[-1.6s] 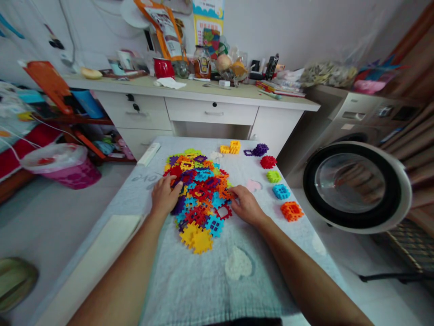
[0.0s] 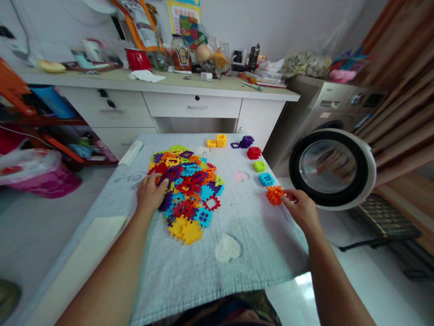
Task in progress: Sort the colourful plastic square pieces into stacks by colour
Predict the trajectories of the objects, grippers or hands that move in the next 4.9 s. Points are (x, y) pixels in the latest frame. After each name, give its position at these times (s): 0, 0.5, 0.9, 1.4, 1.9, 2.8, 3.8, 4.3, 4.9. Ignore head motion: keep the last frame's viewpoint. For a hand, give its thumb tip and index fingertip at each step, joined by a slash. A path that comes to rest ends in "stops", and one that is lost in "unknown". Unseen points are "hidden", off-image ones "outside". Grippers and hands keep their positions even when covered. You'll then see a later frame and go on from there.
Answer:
orange plastic square piece: hidden hidden hidden (213, 170) (220, 172) (281, 193) (278, 192) (278, 192) hidden
orange plastic window piece: hidden hidden hidden hidden hidden hidden (212, 177) (221, 176) (281, 190)
right hand: (280, 194)/(282, 194) (281, 192)/(281, 188) (221, 174)/(219, 172) (217, 175)/(211, 174) (221, 176)/(219, 172) (286, 196)/(285, 194) (213, 183)/(210, 173) (224, 180)/(219, 169) (286, 194)/(277, 183)

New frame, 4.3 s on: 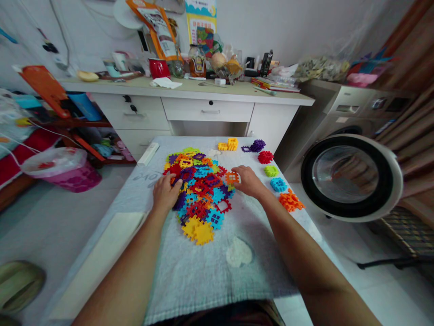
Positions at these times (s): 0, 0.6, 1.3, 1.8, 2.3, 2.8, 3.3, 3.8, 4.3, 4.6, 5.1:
orange plastic window piece: (233, 178) (296, 196) (292, 197) (288, 197) stops
blue solid plastic square piece: hidden hidden hidden hidden (216, 194) (216, 194) (223, 193) (271, 175) (279, 181) stops
right hand: (235, 183)/(230, 172) (300, 201)/(291, 188) (276, 195)/(270, 182) (222, 202)/(213, 189) (224, 196)/(219, 195) (232, 194)/(229, 193) (227, 202)/(219, 190) (275, 182)/(263, 171) (285, 186)/(272, 177) (285, 185)/(273, 177) (236, 193)/(233, 184)

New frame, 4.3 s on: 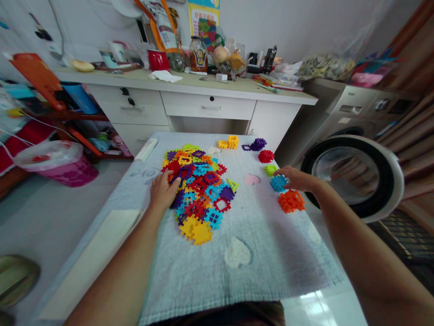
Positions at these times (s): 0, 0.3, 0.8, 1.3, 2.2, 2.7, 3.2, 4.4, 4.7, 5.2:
lime green plastic square piece: (233, 186) (233, 186) (233, 185) (243, 174) (272, 166) stops
blue plastic frame piece: (213, 193) (213, 193) (213, 193) (213, 193) (213, 193) (213, 193) (214, 192) (238, 182) (262, 174) (279, 181)
right hand: (285, 187)/(272, 176) (286, 185)/(273, 176) (235, 192)/(232, 182) (243, 183)/(242, 173) (274, 172)/(272, 165) (260, 165)/(257, 156) (209, 202)/(208, 190) (239, 186)/(238, 179) (263, 180)/(257, 171) (286, 186)/(275, 176)

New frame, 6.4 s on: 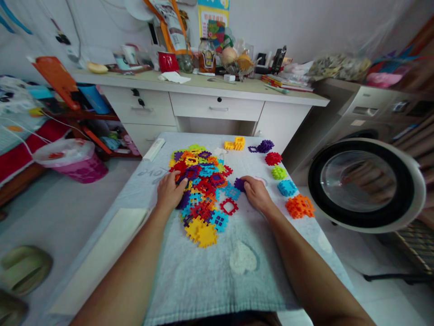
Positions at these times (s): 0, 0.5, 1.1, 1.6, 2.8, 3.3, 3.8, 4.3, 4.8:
purple plastic square piece: (240, 185) (242, 185) (259, 154) (268, 142) stops
red plastic window piece: (227, 171) (227, 171) (227, 171) (227, 171) (227, 169) (230, 166) (253, 151) (274, 154) (273, 155)
right hand: (245, 183)/(237, 182) (242, 189)/(240, 181) (262, 161)/(255, 152) (271, 144)/(267, 138) (226, 174)/(221, 162) (230, 172)/(227, 160) (252, 157)/(252, 148) (278, 156)/(277, 150) (248, 159)/(246, 153)

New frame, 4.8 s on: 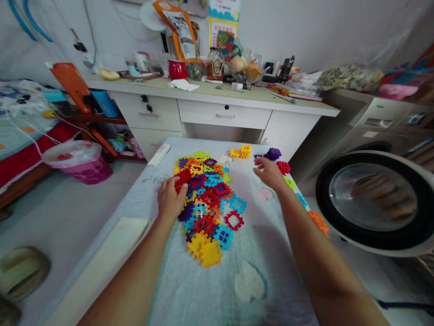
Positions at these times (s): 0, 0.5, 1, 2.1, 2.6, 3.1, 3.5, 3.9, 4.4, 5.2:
red plastic frame piece: (222, 190) (224, 189) (237, 188) (283, 165) stops
purple plastic square piece: hidden hidden (225, 191) (225, 191) (225, 191) (226, 191) (249, 169) (260, 156) (273, 148) (273, 152)
right hand: (255, 170)/(252, 163) (222, 195)/(221, 179) (236, 194)/(233, 183) (285, 167)/(284, 159) (262, 166)/(262, 161) (226, 198)/(221, 187) (250, 177)/(245, 166) (262, 160)/(259, 152) (275, 152)/(273, 146) (233, 161)/(231, 160)

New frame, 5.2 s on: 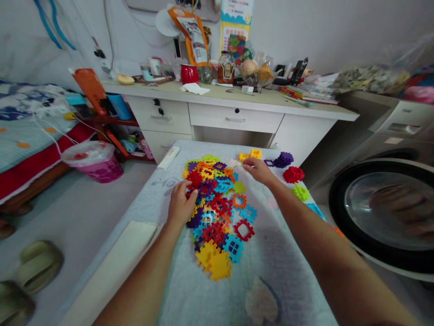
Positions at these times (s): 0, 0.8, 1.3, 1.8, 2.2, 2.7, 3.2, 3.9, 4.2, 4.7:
left hand: (195, 190)/(193, 184) (205, 195)/(205, 183) (194, 187)/(194, 182) (196, 189)/(194, 182) (197, 190)/(196, 184) (199, 190)/(200, 189) (195, 172)/(191, 164) (211, 175)/(211, 173) (213, 170)/(214, 174) (216, 169)/(217, 165)
right hand: (243, 166)/(241, 165) (232, 186)/(228, 185) (209, 164)/(212, 155) (213, 169)/(210, 166) (225, 189)/(220, 186) (243, 187)/(242, 180) (251, 185)/(247, 182) (246, 189)/(245, 184) stops

